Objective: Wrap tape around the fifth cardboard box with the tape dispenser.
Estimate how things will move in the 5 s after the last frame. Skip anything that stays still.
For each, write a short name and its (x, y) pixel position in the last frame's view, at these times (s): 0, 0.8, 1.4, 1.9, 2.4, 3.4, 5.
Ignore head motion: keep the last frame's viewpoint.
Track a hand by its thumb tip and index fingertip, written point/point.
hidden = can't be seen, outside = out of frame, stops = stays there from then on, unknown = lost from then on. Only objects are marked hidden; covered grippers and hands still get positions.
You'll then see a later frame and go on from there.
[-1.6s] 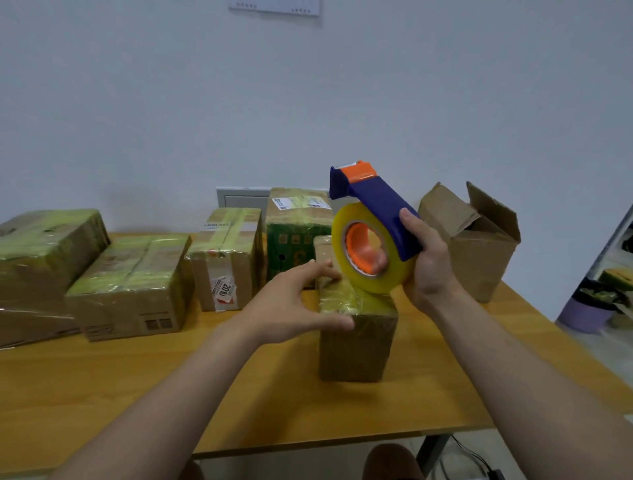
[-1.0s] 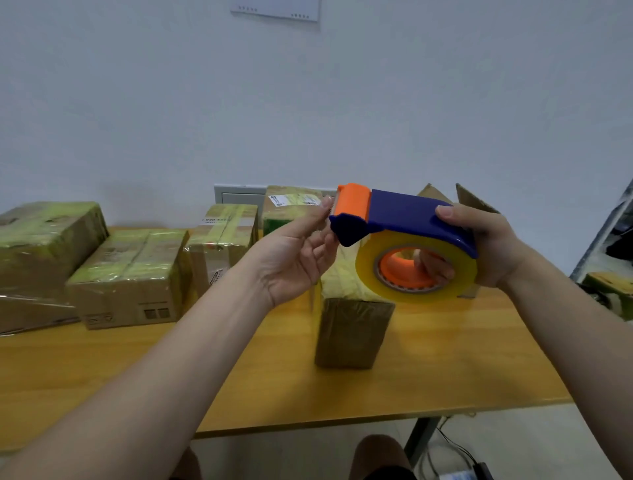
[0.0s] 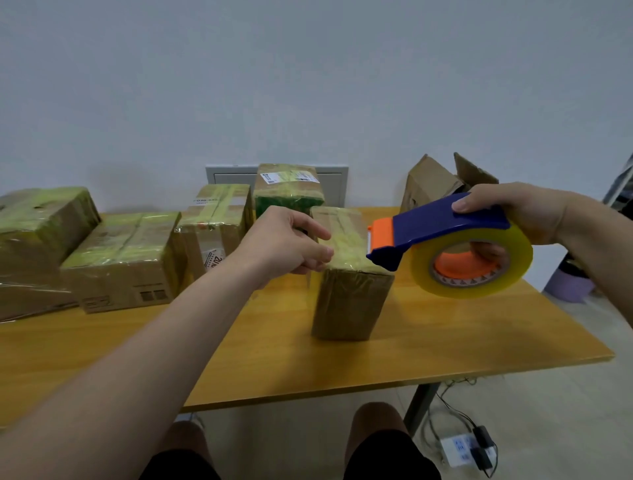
blue and orange tape dispenser with yellow tape roll: (457, 243) (451, 248) (463, 251) (450, 254) (443, 256) (446, 266) hidden
left hand: (332, 253)/(328, 239) (326, 244)/(323, 236) (334, 261)/(332, 240) (327, 264)/(326, 246) (320, 271)/(329, 248) (369, 226)/(368, 226) (391, 248)/(381, 230)
right hand: (460, 213)/(445, 233) (454, 197)/(422, 230) (471, 223)/(448, 248) (455, 226)/(437, 252) (440, 228)/(433, 256) (449, 235)/(424, 263) unknown

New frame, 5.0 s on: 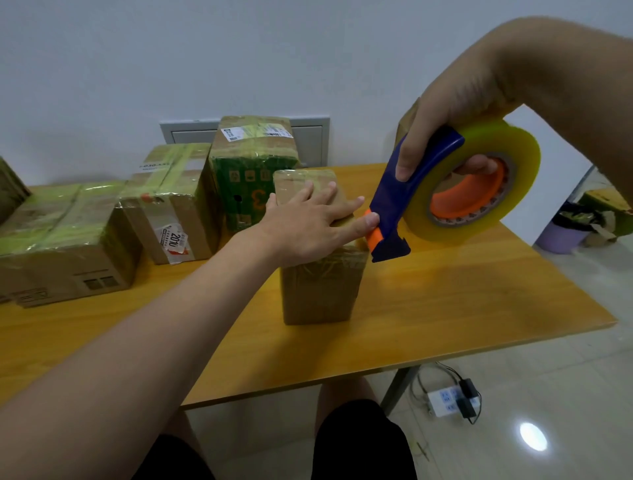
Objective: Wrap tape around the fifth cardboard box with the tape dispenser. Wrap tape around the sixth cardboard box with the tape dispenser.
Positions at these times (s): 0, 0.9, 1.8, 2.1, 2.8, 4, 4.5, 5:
blue and orange tape dispenser with yellow tape roll: hidden (422, 206) (304, 143) (315, 145) (320, 141) (334, 138) (420, 133) (564, 100)
small narrow taped cardboard box: (319, 254) (316, 257) (319, 264) (322, 262) (322, 256) (319, 248) (335, 217) (331, 168)
left hand: (375, 218)/(364, 194) (370, 242)/(341, 189) (291, 211)/(292, 205) (292, 219)/(310, 225) (355, 260)/(343, 233) (378, 247)/(363, 236) (361, 279)/(372, 230) (357, 186)/(361, 154)

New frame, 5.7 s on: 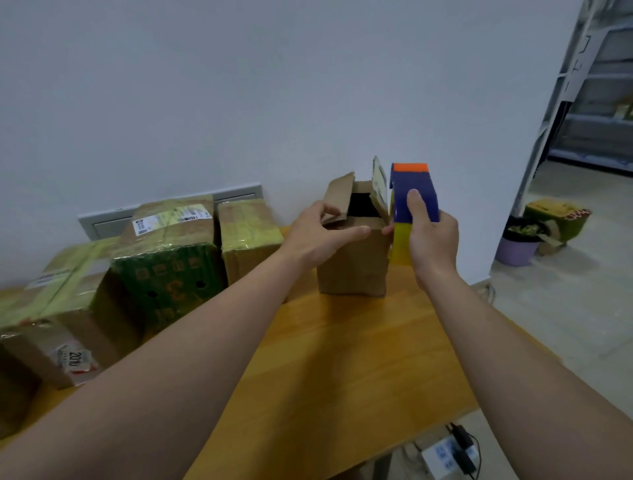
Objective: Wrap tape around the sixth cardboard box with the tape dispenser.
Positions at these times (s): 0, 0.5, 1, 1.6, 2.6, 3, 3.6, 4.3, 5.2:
blue and orange tape dispenser with yellow tape roll: (410, 206) (391, 230) (269, 249) (153, 276) (116, 289) (121, 291) (118, 291) (141, 284) (193, 277)
brown cardboard box with flaps and black lettering: (354, 242) (328, 270) (297, 348) (196, 378) stops
left hand: (369, 225)/(340, 212) (339, 230)/(330, 239) (229, 302)/(241, 299) (96, 345)/(97, 323) (81, 361)/(75, 319) (55, 325)/(78, 347) (74, 331)/(94, 337) (71, 327)/(79, 340) (83, 338)/(81, 359)
right hand: (416, 190)/(400, 208) (392, 215)/(376, 240) (265, 200)/(265, 224) (121, 209)/(151, 250) (63, 249)/(134, 279) (73, 254)/(140, 285) (65, 251)/(129, 282) (108, 242)/(152, 273) (156, 245)/(195, 275)

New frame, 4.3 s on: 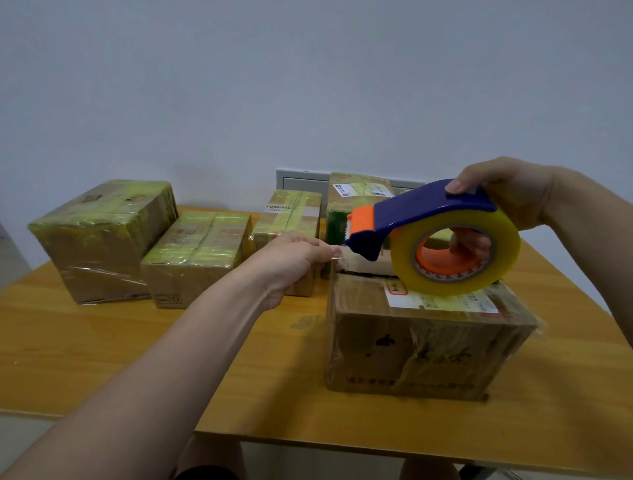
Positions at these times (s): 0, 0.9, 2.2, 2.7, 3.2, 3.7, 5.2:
blue and orange tape dispenser with yellow tape roll: (440, 236) (470, 244) (463, 249) (467, 247) (531, 236) (444, 242) (436, 249)
brown cardboard box with flaps and black lettering: (418, 327) (418, 327) (418, 327) (418, 327) (384, 333) (389, 339) (389, 339)
left hand: (336, 250)/(341, 261) (340, 261)/(335, 276) (342, 254)/(341, 222) (389, 329)/(377, 267) (343, 330)/(345, 245) (313, 272)/(318, 259) (302, 251)/(319, 264)
right hand: (447, 197)/(435, 230) (461, 210)/(459, 243) (450, 213)/(449, 245) (462, 216)/(453, 233) (555, 189)/(505, 229) (462, 204)/(447, 229) (419, 213)/(413, 243)

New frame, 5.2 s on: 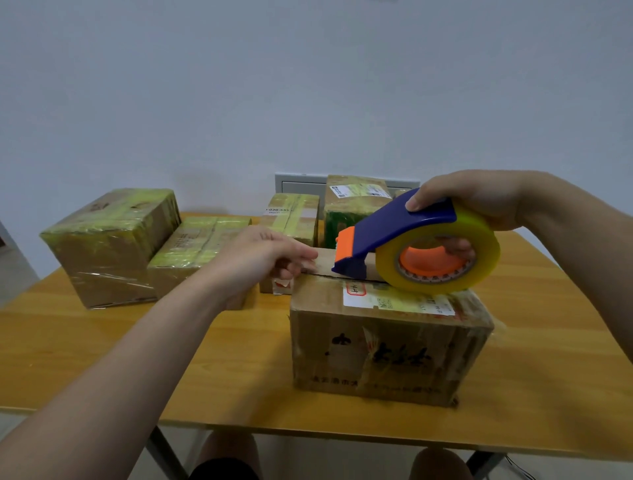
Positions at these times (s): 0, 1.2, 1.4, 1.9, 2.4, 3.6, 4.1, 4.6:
blue and orange tape dispenser with yellow tape roll: (423, 241) (413, 245) (413, 244) (414, 245) (420, 244) (458, 249) (513, 246) (520, 272)
brown cardboard box with flaps and black lettering: (384, 330) (384, 330) (384, 330) (384, 325) (384, 324) (384, 325) (373, 325) (352, 331)
left hand: (300, 250)/(316, 260) (287, 273)/(317, 243) (300, 240)/(325, 219) (379, 312)/(356, 233) (372, 325)/(354, 250) (395, 337)/(373, 246) (370, 330)/(359, 244) (344, 339)/(350, 249)
right hand: (406, 208)/(403, 237) (390, 214)/(392, 240) (389, 213)/(393, 239) (387, 214)/(395, 240) (407, 217)/(400, 245) (435, 213)/(426, 240) (504, 208)/(495, 243) (518, 233)/(518, 271)

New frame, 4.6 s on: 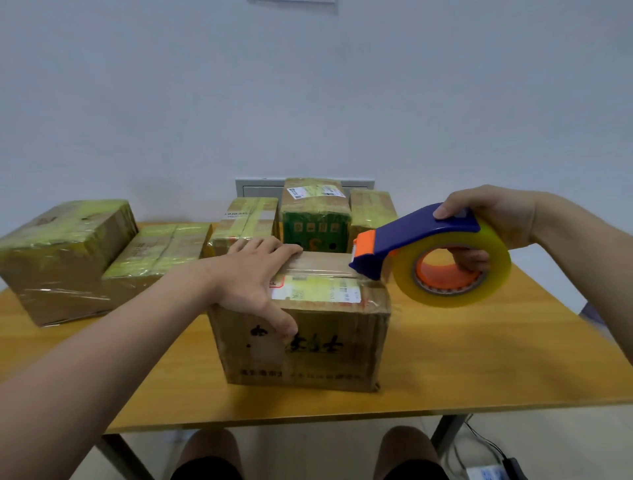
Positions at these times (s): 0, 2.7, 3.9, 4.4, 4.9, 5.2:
blue and orange tape dispenser with yellow tape roll: (437, 253) (457, 249) (324, 206) (330, 204) (353, 211) (341, 216)
brown cardboard box with flaps and black lettering: (302, 319) (296, 315) (288, 318) (288, 312) (305, 318) (305, 317)
left hand: (296, 327)/(303, 245) (422, 321)/(397, 263) (248, 258)/(258, 235) (365, 294)/(321, 251) (325, 282)/(331, 275) (256, 271)/(261, 242)
right hand: (433, 220)/(437, 252) (432, 257)/(422, 255) (334, 187)/(326, 194) (342, 186)/(327, 196) (367, 192)/(350, 203) (351, 195)/(337, 203)

